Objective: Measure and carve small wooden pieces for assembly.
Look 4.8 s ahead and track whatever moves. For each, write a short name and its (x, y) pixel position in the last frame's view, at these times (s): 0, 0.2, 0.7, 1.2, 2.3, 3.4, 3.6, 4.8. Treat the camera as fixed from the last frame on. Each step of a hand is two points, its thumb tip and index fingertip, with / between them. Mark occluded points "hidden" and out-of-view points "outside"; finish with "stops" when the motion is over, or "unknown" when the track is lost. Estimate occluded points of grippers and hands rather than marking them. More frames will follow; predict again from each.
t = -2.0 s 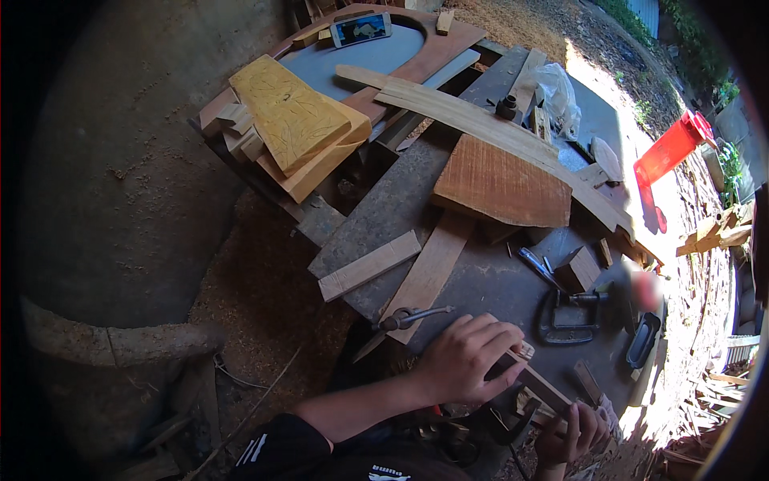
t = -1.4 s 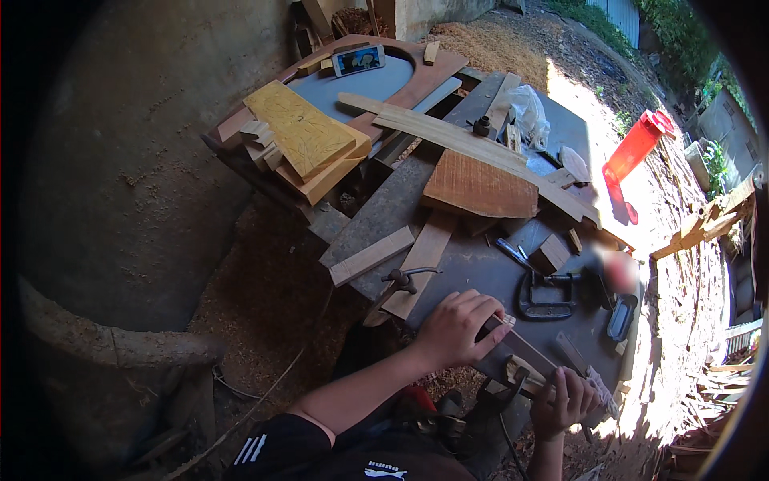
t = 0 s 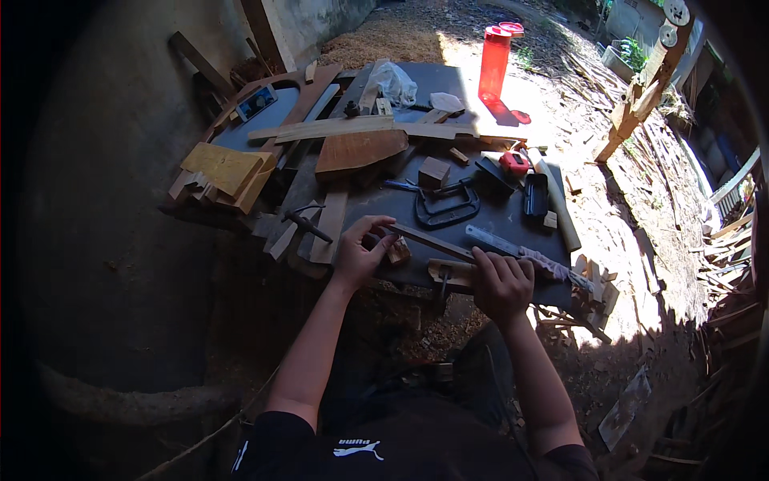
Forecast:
long thin dark wooden strip: (435, 243) (437, 243) (437, 243) (462, 181) (444, 162) stops
left hand: (397, 236)/(392, 221) (397, 233)/(391, 222) (397, 233)/(389, 225) (387, 227)/(383, 220) (399, 237)/(395, 237) (397, 238)/(395, 239) (399, 239)/(396, 239) (414, 244)/(400, 241)
right hand: (480, 265)/(479, 248) (480, 264)/(481, 247) (484, 268)/(481, 246) (499, 219)/(497, 194) (487, 134)/(492, 126) (494, 136)/(484, 133) (495, 136)/(487, 132) (480, 136)/(493, 126)

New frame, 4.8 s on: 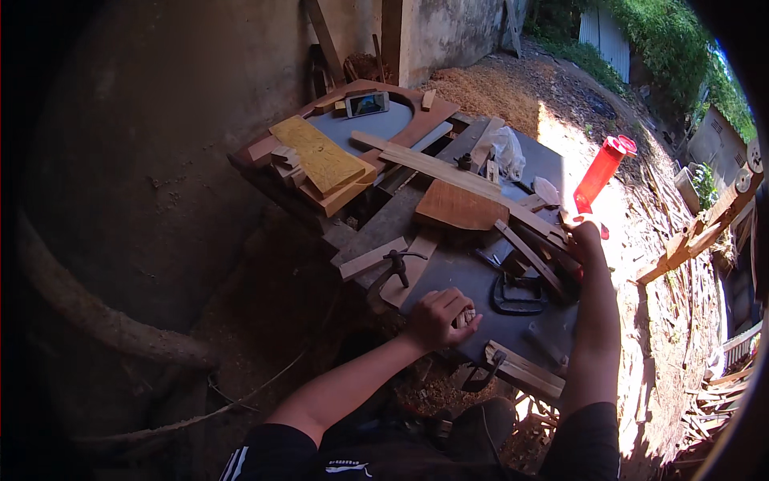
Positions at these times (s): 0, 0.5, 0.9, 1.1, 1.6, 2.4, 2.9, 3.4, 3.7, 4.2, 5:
flat rectangular wooden block: (570, 221) (593, 208) (511, 329) (498, 382) (488, 394) (535, 375) (541, 371) stops
small carved wooden block: (465, 317) (466, 316) (460, 310) (455, 306) stops
left hand: (476, 317)/(465, 310) (476, 314)/(468, 308) (472, 318)/(472, 300) (497, 392)/(512, 365) (485, 402)/(492, 386) (466, 376)/(457, 354) (450, 334)/(449, 302) (458, 328)/(455, 298) (456, 327)/(454, 300) (455, 325)/(452, 300) (450, 320)/(448, 294)
right hand: (558, 232)/(571, 226) (581, 222)/(585, 216) (512, 344)/(521, 338) (494, 398)/(506, 380) (487, 402)/(500, 394) (530, 394)/(550, 373) (541, 387)/(556, 366) (543, 391)/(560, 368) (546, 388)/(562, 365) (549, 388)/(561, 367) unknown

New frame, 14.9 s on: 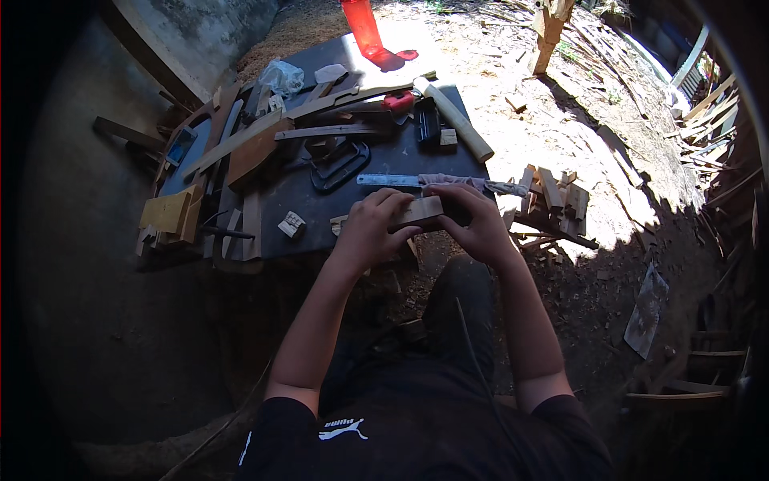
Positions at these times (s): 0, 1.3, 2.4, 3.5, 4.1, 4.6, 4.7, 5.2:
flat rectangular wooden block: (418, 210) (425, 206) (422, 208) (394, 219) (405, 225) stops
left hand: (413, 231)/(408, 197) (307, 236)/(286, 215) (300, 231)/(288, 209) (309, 230)/(295, 208) (308, 242)/(303, 214) (313, 245)/(309, 219) stops
right hand: (443, 220)/(434, 189) (452, 213)/(445, 189) (445, 218)/(441, 196) (424, 231)/(417, 211) (429, 237)/(428, 216) (431, 237)/(433, 216) stops

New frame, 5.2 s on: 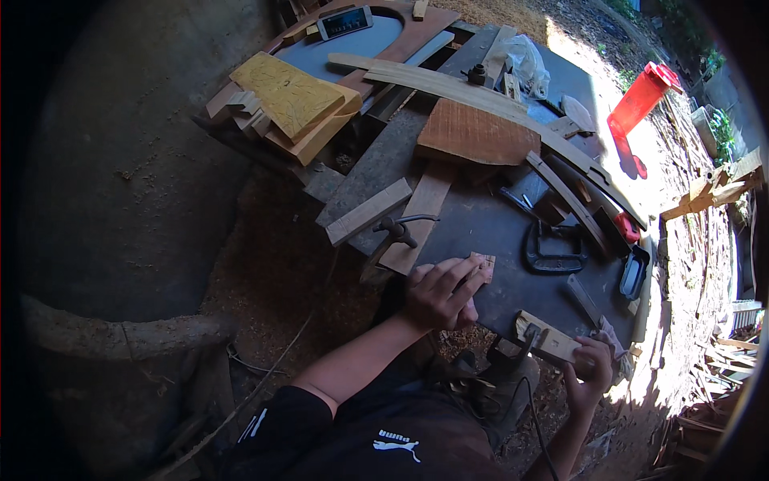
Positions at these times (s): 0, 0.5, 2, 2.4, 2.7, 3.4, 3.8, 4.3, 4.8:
flat rectangular wooden block: (560, 346) (567, 343) (578, 350) (576, 348) (574, 349) (575, 326) stops
slim pen-like tool: (517, 202) (517, 202) (517, 202) (517, 202) (517, 202) (494, 185) (500, 187) (578, 205) hidden
left hand: (469, 297)/(485, 268) (470, 281)/(475, 249) (552, 342)/(565, 327) (549, 338)/(560, 326) (548, 342)/(565, 319) (481, 190)/(476, 168) (482, 191)/(480, 171) (584, 203)/(589, 191) (585, 238)/(590, 234)
right hand: (564, 364)/(579, 354) (556, 355)/(571, 344) (555, 348)/(573, 331) (553, 349)/(569, 337) (555, 351)/(572, 339) (571, 328)/(585, 309) (577, 328)/(589, 313) (567, 329)/(585, 313) (561, 328)/(578, 313)

